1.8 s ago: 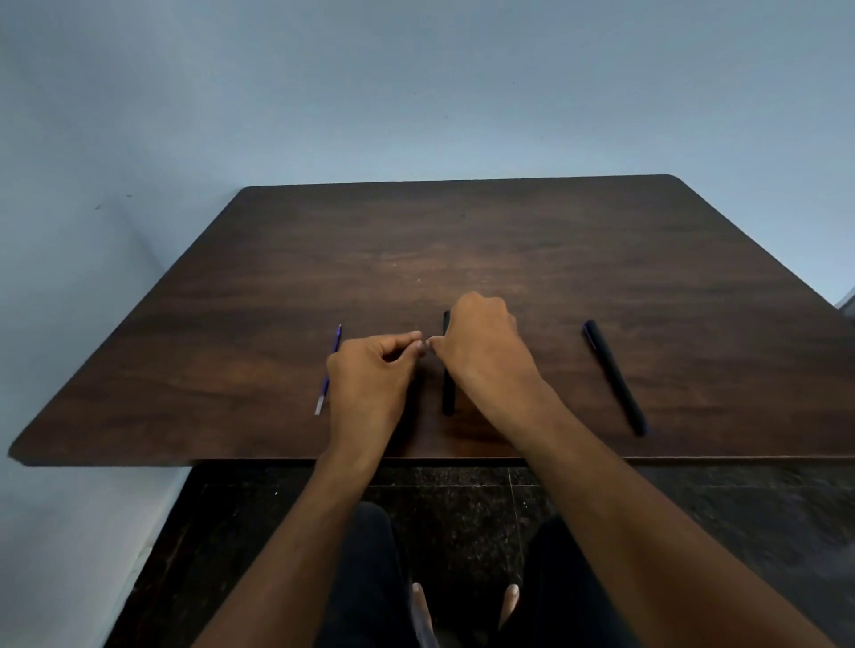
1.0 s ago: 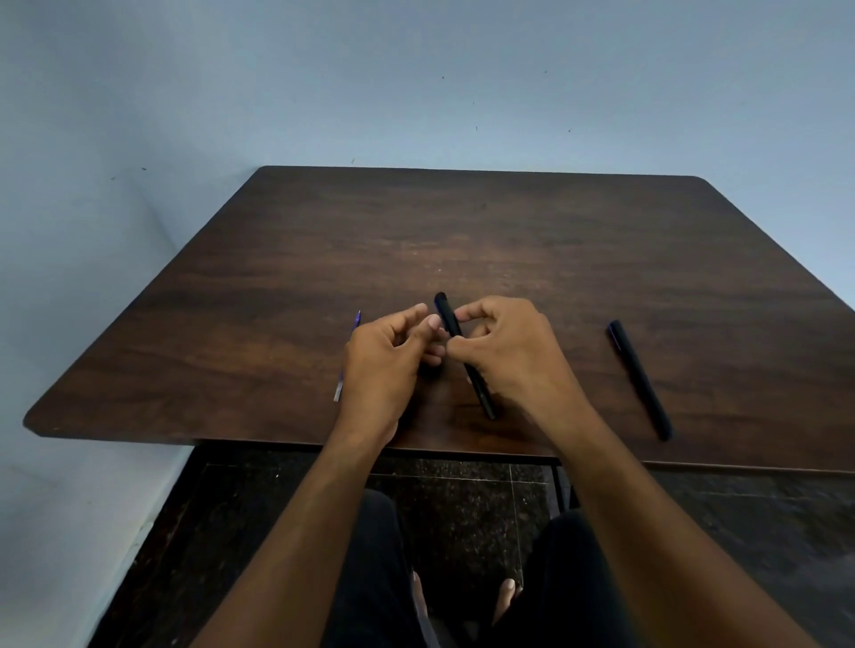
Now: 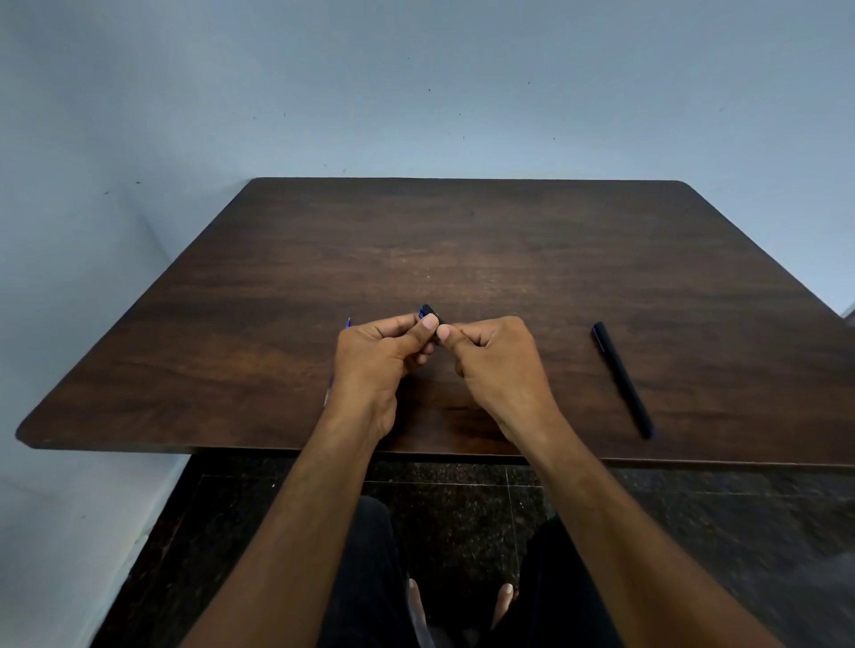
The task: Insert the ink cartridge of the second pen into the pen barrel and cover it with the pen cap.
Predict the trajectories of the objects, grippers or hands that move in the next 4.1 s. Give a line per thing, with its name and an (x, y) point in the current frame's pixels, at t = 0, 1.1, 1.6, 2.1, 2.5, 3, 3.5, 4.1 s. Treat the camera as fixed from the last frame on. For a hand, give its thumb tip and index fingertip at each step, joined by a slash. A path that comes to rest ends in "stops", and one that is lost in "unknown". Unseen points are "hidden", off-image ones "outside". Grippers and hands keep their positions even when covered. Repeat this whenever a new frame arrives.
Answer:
black pen barrel: hidden (520, 388) (528, 391) (513, 386) (506, 386) (492, 380) stops
black pen cap with blue clip: (429, 315) (439, 325) (443, 338) stops
black and blue pen tip section: hidden (482, 320) (487, 323) (473, 318) (458, 318) (452, 318) stops
left hand: (433, 325)/(434, 321) (437, 318)/(428, 312) (450, 319)/(437, 311) (454, 311)/(450, 294) (452, 309)/(467, 307) (459, 296)/(459, 314) (461, 306)/(458, 320) (447, 309)/(463, 305)
right hand: (443, 323)/(442, 361) (488, 341)/(494, 370) (497, 350)/(488, 361) (483, 342)/(471, 348) (472, 339)/(458, 349) (461, 336)/(450, 348) (458, 344)/(445, 347) (461, 344)/(449, 350)

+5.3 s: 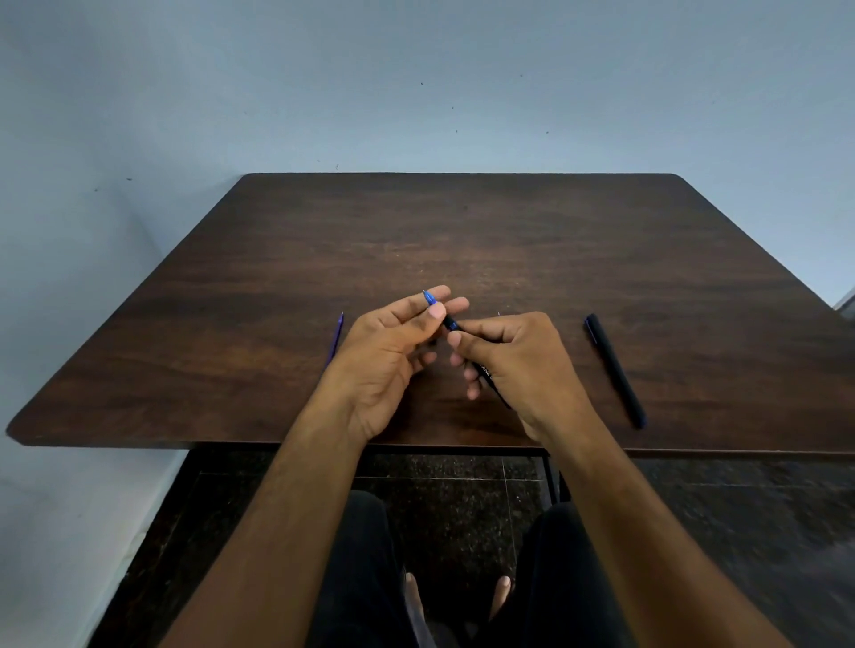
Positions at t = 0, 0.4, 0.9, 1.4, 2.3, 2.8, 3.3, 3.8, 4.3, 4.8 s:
black pen barrel: (486, 377) (486, 379) (488, 376) (491, 376) (492, 389) (493, 391) (496, 392) (485, 390) (472, 396) (448, 390)
black and blue pen tip section: (440, 310) (431, 310) (437, 307) (422, 294) (428, 343) (431, 361) (429, 374) stops
blue ink cartridge: hidden hidden hidden (448, 325) (462, 317) (462, 320) (462, 321) (444, 318) (379, 284) (312, 346)
left hand: (440, 310)/(452, 296) (444, 297)/(431, 303) (436, 305)/(447, 292) (427, 278)/(427, 287) (447, 337)/(426, 335) (457, 363)/(430, 360) (438, 332)/(434, 339) (435, 301)/(437, 312) (359, 252)/(367, 266) (326, 305)/(319, 315)
right hand: (455, 335)/(442, 333) (446, 339)/(440, 325) (453, 334)/(445, 318) (456, 339)/(448, 319) (467, 334)/(464, 330) (465, 339)/(464, 334) (465, 343)/(463, 336) (454, 341)/(449, 332) (439, 348)/(434, 345) (430, 338)/(432, 344)

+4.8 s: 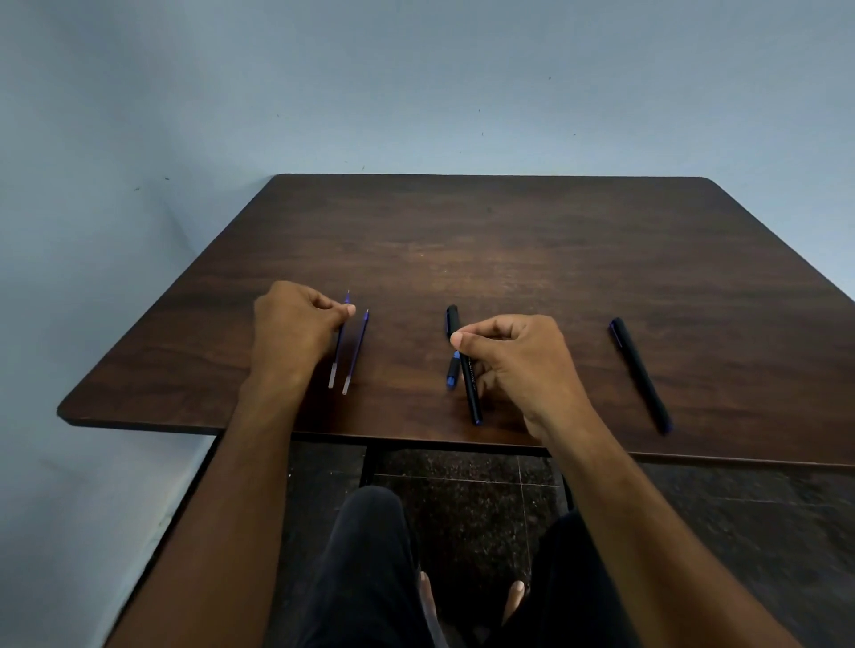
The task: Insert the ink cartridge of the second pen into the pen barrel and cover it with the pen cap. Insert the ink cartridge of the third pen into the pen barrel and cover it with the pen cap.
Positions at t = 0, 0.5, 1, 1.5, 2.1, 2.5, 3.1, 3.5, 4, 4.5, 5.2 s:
black pen barrel: (472, 387) (472, 389) (469, 384) (483, 374) (469, 340) (470, 340) (469, 342) (470, 342) (468, 342) (458, 339) (434, 332)
blue ink cartridge: (540, 367) (540, 367) (540, 367) (540, 367) (540, 367) (544, 352) (560, 290) (564, 286) (526, 307) (511, 308) (485, 294)
left hand: (353, 301)/(346, 311) (364, 316)/(351, 325) (410, 299)/(403, 306) (501, 343)/(494, 328) (480, 341)/(480, 319) (480, 344)/(480, 322) (478, 348)/(478, 323) (478, 346)/(478, 323) (478, 346)/(476, 322) (467, 341)/(468, 318) (442, 334)/(440, 313)
right hand: (455, 336)/(457, 342) (455, 339)/(457, 345) (460, 336)/(466, 342) (491, 314)/(499, 319) (528, 332)/(550, 350) (520, 338)/(549, 346) (558, 288)/(560, 299) (566, 286)/(562, 292) (526, 310)/(523, 318) (522, 299)/(517, 302) (465, 343)/(483, 341)

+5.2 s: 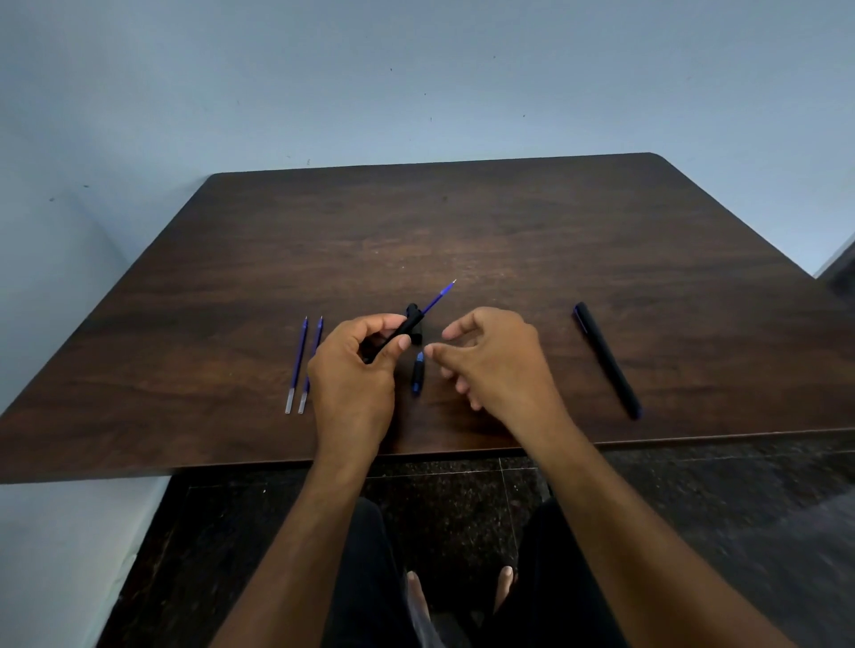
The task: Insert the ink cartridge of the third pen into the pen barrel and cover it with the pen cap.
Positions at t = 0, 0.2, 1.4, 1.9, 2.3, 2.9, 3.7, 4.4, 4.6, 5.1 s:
black pen barrel: (393, 337) (398, 337) (406, 342) stops
black and blue pen tip section: (418, 373) (419, 357) (507, 300) (498, 296) (482, 304) (459, 315) (456, 323) (464, 319) stops
blue ink cartridge: (437, 298) (441, 299) (456, 316) (455, 320) (447, 324) hidden hidden hidden hidden hidden
left hand: (402, 337)/(398, 315) (403, 341)/(403, 317) (414, 343)/(414, 322) (414, 345)/(414, 323) (415, 345)/(417, 323) stops
right hand: (427, 345)/(446, 341) (405, 353)/(436, 340) (511, 296)/(506, 298) (503, 292)/(498, 293) (488, 299)/(482, 300) (464, 311)/(461, 313) (454, 299)/(460, 340) (445, 310)/(453, 334) (441, 307)/(453, 340) (448, 315)/(454, 327)

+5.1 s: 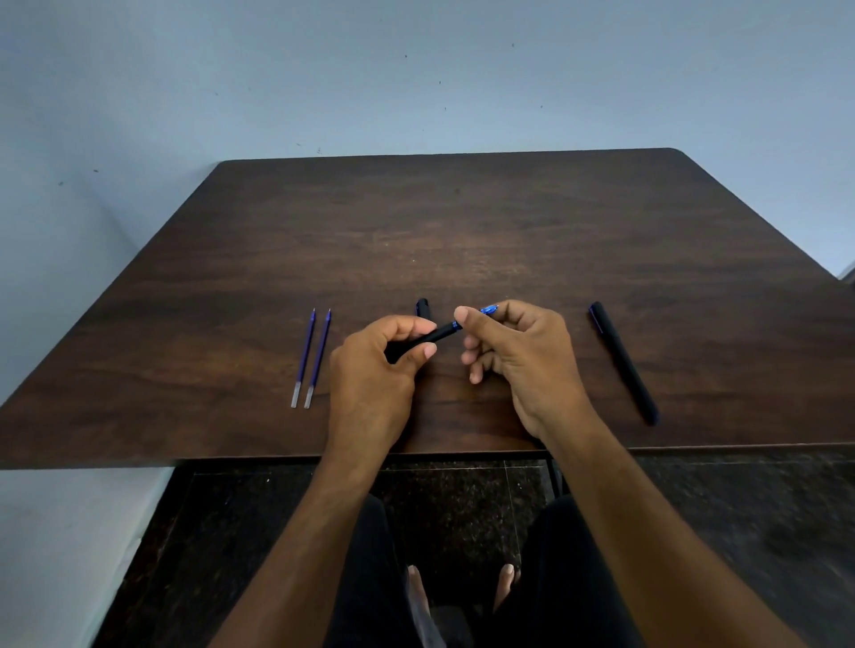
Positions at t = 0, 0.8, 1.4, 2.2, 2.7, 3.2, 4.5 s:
black pen barrel: (418, 342) (419, 343) (418, 343) (418, 343) (416, 343) (414, 345) (413, 325)
black pen cap with blue clip: (423, 310) (423, 310) (423, 310) (423, 310) (423, 310) (423, 310) (508, 258)
black and blue pen tip section: (477, 315) (479, 318) (477, 318) (474, 317) (473, 315) (473, 318) (464, 285)
left hand: (429, 344)/(432, 320) (432, 345)/(433, 321) (432, 346)/(434, 322) (431, 346)/(432, 322) (429, 345)/(430, 321) (431, 348)/(431, 325) (427, 324)/(422, 302)
right hand: (459, 312)/(465, 324) (457, 309)/(466, 332) (459, 314)/(467, 326) (456, 309)/(466, 324) (458, 316)/(463, 326) (461, 317)/(464, 328) (509, 251)/(499, 257)

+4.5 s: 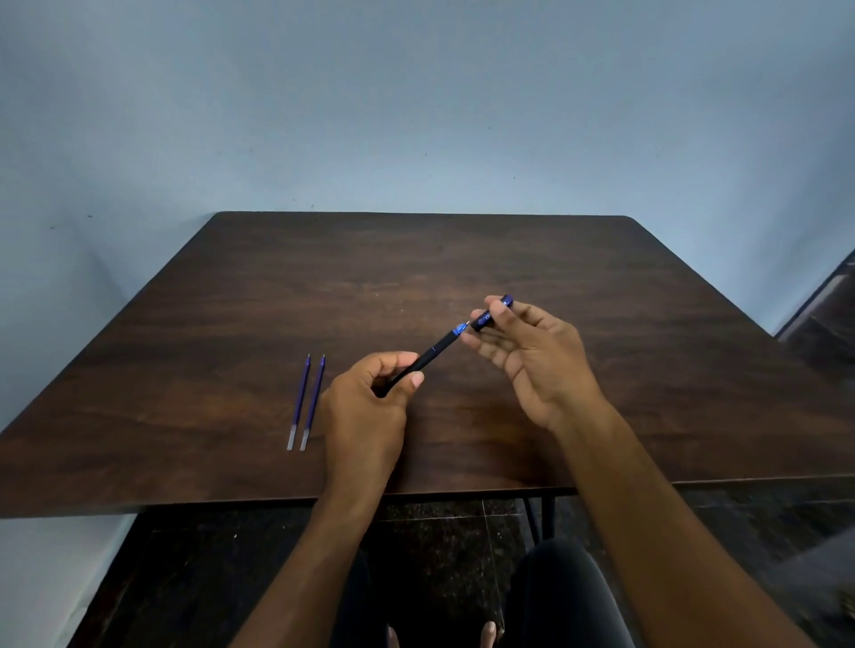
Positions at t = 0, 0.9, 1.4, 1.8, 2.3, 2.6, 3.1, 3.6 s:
black pen barrel: (406, 371) (416, 361) (417, 363) (426, 361) (436, 366) (515, 401) hidden hidden
black pen cap with blue clip: (492, 313) (509, 302) (495, 312) (484, 321) (489, 316) (518, 330) (542, 368) (551, 372)
left hand: (419, 371)/(415, 350) (426, 365)/(427, 344) (431, 365)/(432, 342) (438, 361)/(436, 339) (456, 366)/(451, 341) (515, 375)/(511, 362) (524, 375)/(537, 372) (543, 375)/(565, 380)
right hand: (493, 306)/(483, 311) (512, 292)/(503, 300) (489, 307)/(481, 317) (476, 315)/(470, 325) (468, 322)/(465, 336) (504, 342)/(512, 362) (540, 375)/(565, 373) (552, 369)/(579, 376)

